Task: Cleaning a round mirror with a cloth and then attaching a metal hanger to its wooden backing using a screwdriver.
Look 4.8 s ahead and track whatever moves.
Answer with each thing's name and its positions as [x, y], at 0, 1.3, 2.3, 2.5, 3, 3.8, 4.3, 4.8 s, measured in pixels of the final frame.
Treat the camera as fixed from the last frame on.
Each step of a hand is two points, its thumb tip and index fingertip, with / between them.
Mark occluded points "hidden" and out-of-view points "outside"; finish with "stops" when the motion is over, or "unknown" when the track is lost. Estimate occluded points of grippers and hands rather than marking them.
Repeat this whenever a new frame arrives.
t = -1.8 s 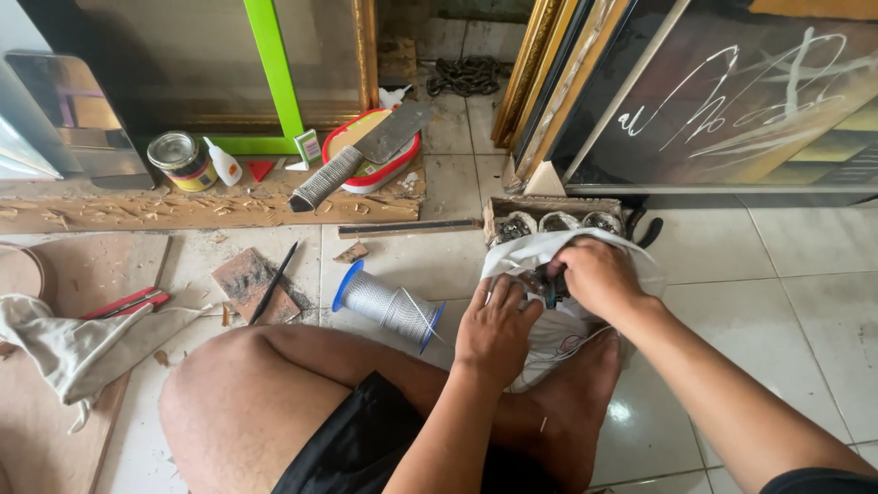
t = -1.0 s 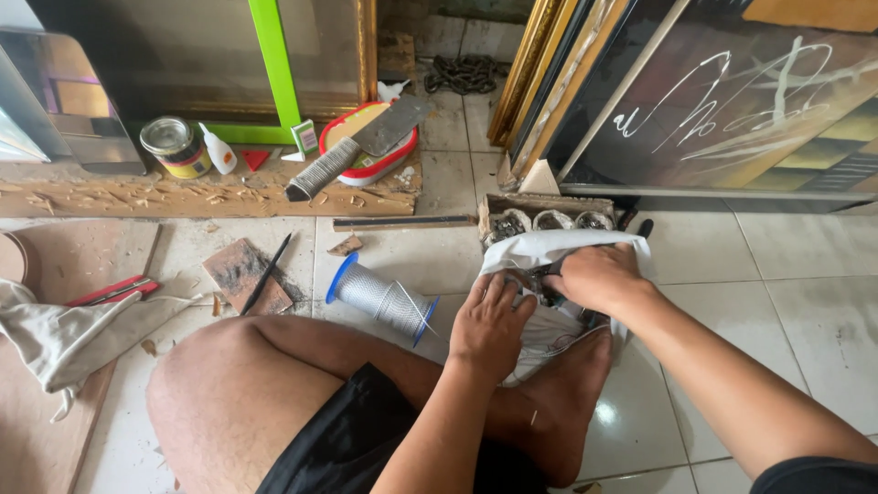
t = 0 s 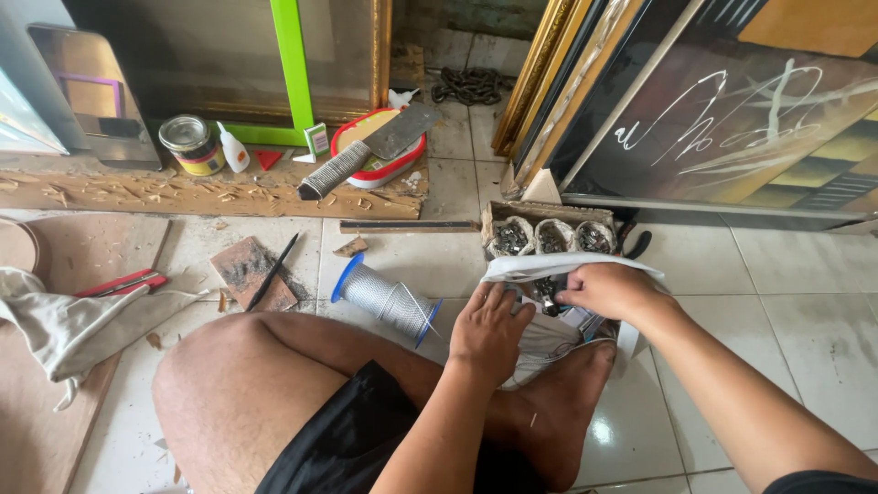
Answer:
left hand: [509, 343]/[522, 311] [510, 345]/[523, 304] [512, 340]/[527, 294] [513, 340]/[527, 294] [515, 340]/[528, 293] [534, 323]/[527, 294] [540, 314]/[527, 314] [536, 340]/[527, 326]
right hand: [564, 299]/[571, 303] [550, 277]/[550, 277] [572, 272]/[573, 274] [586, 283]/[597, 277] [586, 291]/[588, 283] [552, 298]/[562, 293] [542, 290]/[548, 294] [577, 293]/[590, 289]

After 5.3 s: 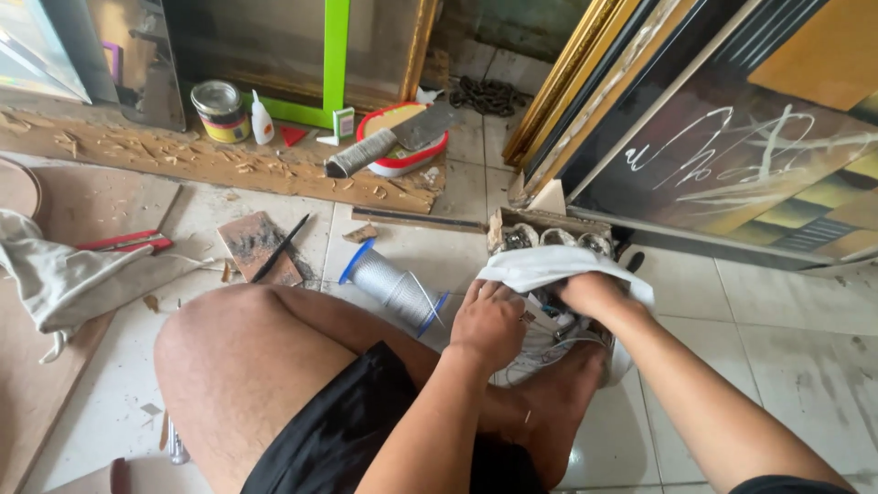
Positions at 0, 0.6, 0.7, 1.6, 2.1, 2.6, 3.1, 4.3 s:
left hand: [524, 326]/[516, 314] [526, 323]/[517, 314] [525, 323]/[517, 314] [523, 327]/[516, 315] [522, 325]/[518, 315] [517, 326]/[510, 316] [519, 327]/[511, 316] [526, 300]/[519, 299]
right hand: [551, 287]/[571, 284] [562, 300]/[576, 298] [562, 296]/[580, 299] [553, 283]/[574, 284] [547, 280]/[564, 276] [540, 275]/[552, 271] [524, 283]/[534, 278] [532, 282]/[533, 279]

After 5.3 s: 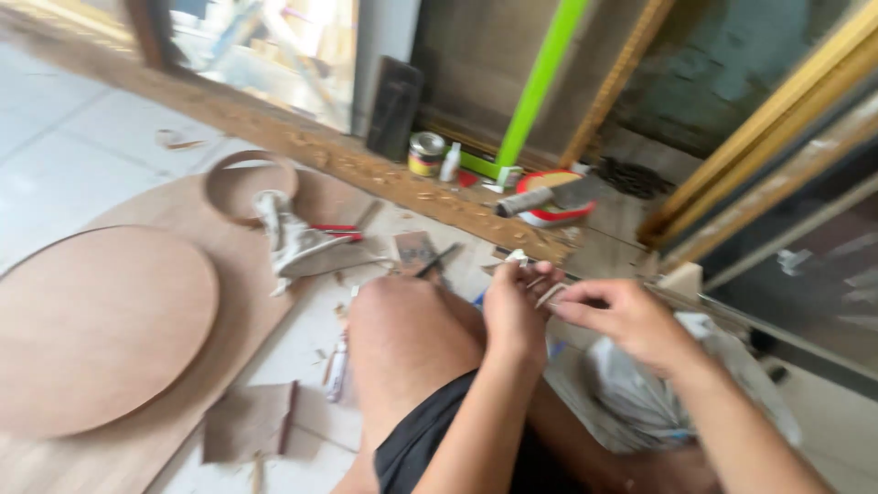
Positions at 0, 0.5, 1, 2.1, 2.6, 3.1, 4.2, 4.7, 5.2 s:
small metal D-ring hanger: [517, 258] [163, 413] [173, 407] [213, 382] [212, 378] hidden [173, 359] stops
clear screwdriver handle: [336, 376] [336, 376] [336, 376] [357, 375] [327, 323] [256, 342] [267, 350] [250, 357] [255, 354]
screwdriver shaft with red collar: [343, 333] hidden hidden hidden [303, 303] [234, 324] [251, 337] [233, 344] [238, 344]
left hand: [516, 264]/[531, 270] [159, 416]/[171, 410] [166, 407]/[170, 428] [216, 384]/[225, 398] [205, 386]/[226, 372] [209, 375]/[235, 373] [134, 384]/[202, 349] [177, 377]/[216, 357] [194, 377]/[213, 372]
right hand: [560, 314]/[554, 312] [202, 434]/[183, 422] [297, 351]/[295, 343] [336, 367]/[349, 366] [301, 347]/[318, 319] [209, 371]/[215, 363] [218, 378]/[225, 362] [206, 380]/[222, 372] [225, 390]/[220, 361]

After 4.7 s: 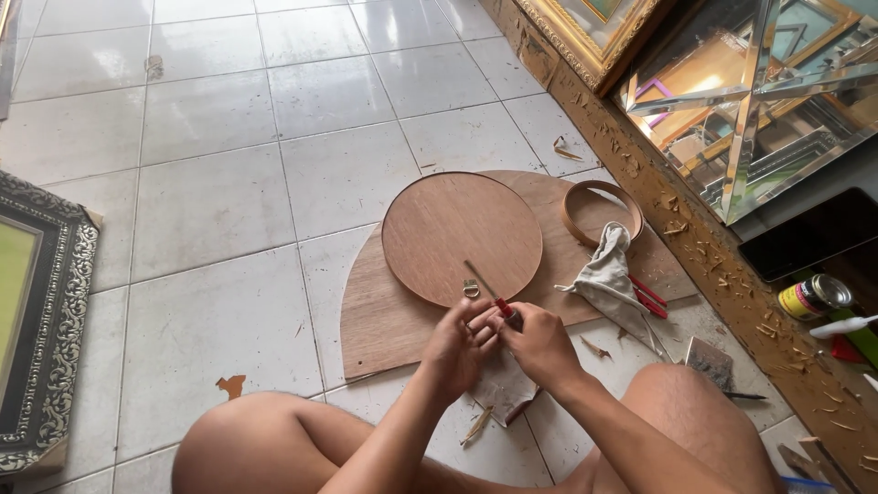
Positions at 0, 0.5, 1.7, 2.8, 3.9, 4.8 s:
clear screwdriver handle: [514, 321] [513, 320] [515, 323] [509, 312] [482, 293] [453, 276]
screwdriver shaft with red collar: [497, 301] [495, 302] [479, 307] [539, 272] [578, 261] [537, 277]
left hand: [467, 303]/[489, 305] [473, 309]/[480, 314] [422, 279]/[430, 288] [523, 324]/[511, 338] [478, 314]/[468, 315] [466, 292]/[461, 312]
right hand: [493, 320]/[500, 321] [498, 337]/[496, 310] [500, 332]/[498, 309] [524, 295]/[531, 279] [594, 254]/[578, 253] [539, 289]/[522, 272]

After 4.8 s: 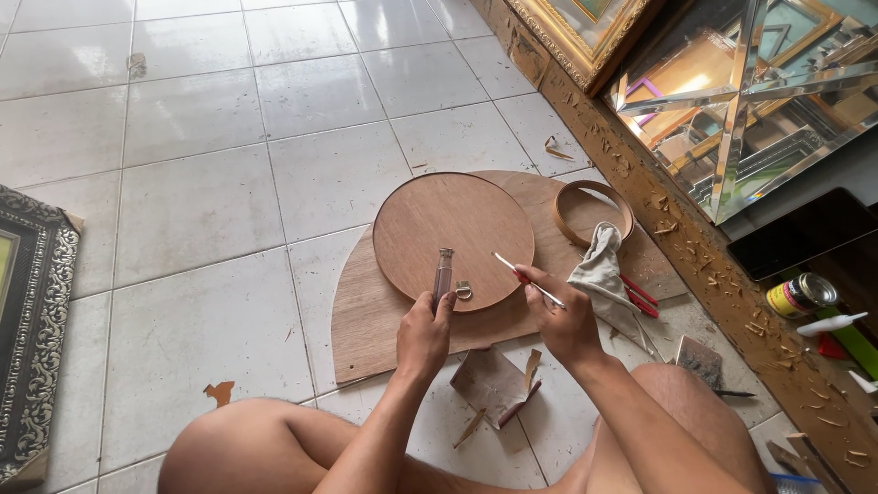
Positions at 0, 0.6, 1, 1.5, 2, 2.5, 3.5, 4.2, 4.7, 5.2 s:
clear screwdriver handle: [442, 279] [442, 278] [429, 274] [421, 268] [359, 276] [351, 282] stops
screwdriver shaft with red collar: [527, 279] [525, 281] [532, 251] [517, 251] [428, 274] [430, 268] [466, 300] [469, 255] [413, 260] [420, 281]
left hand: [455, 294]/[450, 315] [454, 293]/[450, 314] [439, 284]/[446, 306] [431, 283]/[442, 303] [374, 280]/[403, 291] [370, 281]/[398, 292] stops
right hand: [530, 290]/[512, 274] [528, 281]/[517, 268] [533, 254]/[524, 254] [526, 265]/[516, 249] [441, 283]/[428, 261] [439, 281]/[426, 269] [475, 301]/[460, 284] [478, 260]/[469, 247] [419, 264]/[400, 251] [426, 278]/[411, 268]

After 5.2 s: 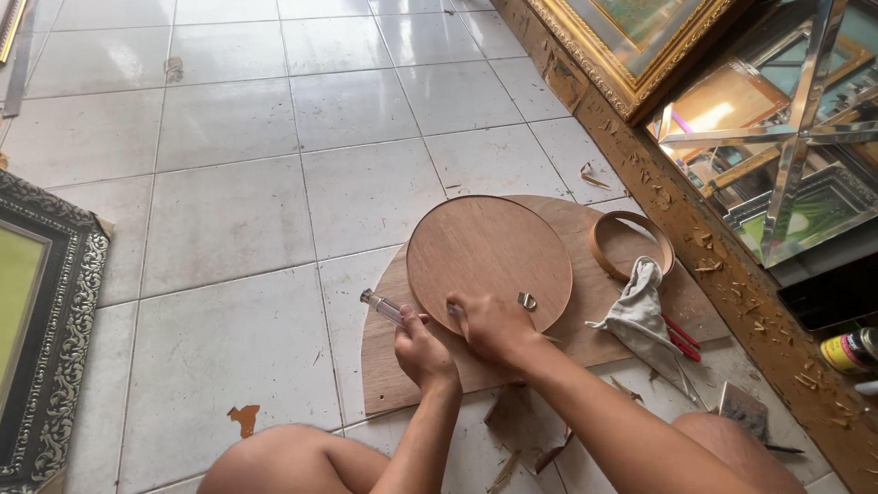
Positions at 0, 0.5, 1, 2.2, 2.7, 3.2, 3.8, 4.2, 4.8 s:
small metal D-ring hanger: [527, 301] [527, 301] [534, 300] [504, 335] [504, 335] [504, 335] [504, 335] [504, 335] hidden
clear screwdriver handle: [386, 307] [389, 309] [388, 310] [428, 299] [545, 344] [552, 355] [537, 342] [579, 347] [555, 356]
screwdriver shaft with red collar: [457, 310] [504, 330] hidden [525, 293] [629, 306] [615, 310] [569, 308] [564, 321] [532, 340]
left hand: [406, 307]/[432, 320] [408, 309]/[432, 322] [408, 309]/[433, 322] [438, 302]/[466, 320] [541, 366]/[526, 371] [548, 376]/[527, 385] [525, 347]/[525, 376] [472, 304]/[524, 318] [505, 352]/[503, 315]
right hand: [464, 308]/[447, 295] [515, 330]/[496, 311] [525, 309]/[518, 290] [509, 308]/[507, 299] [666, 290]/[655, 277] [643, 287]/[630, 276] [570, 307]/[556, 296] [537, 327]/[538, 327] [523, 346]/[523, 337]

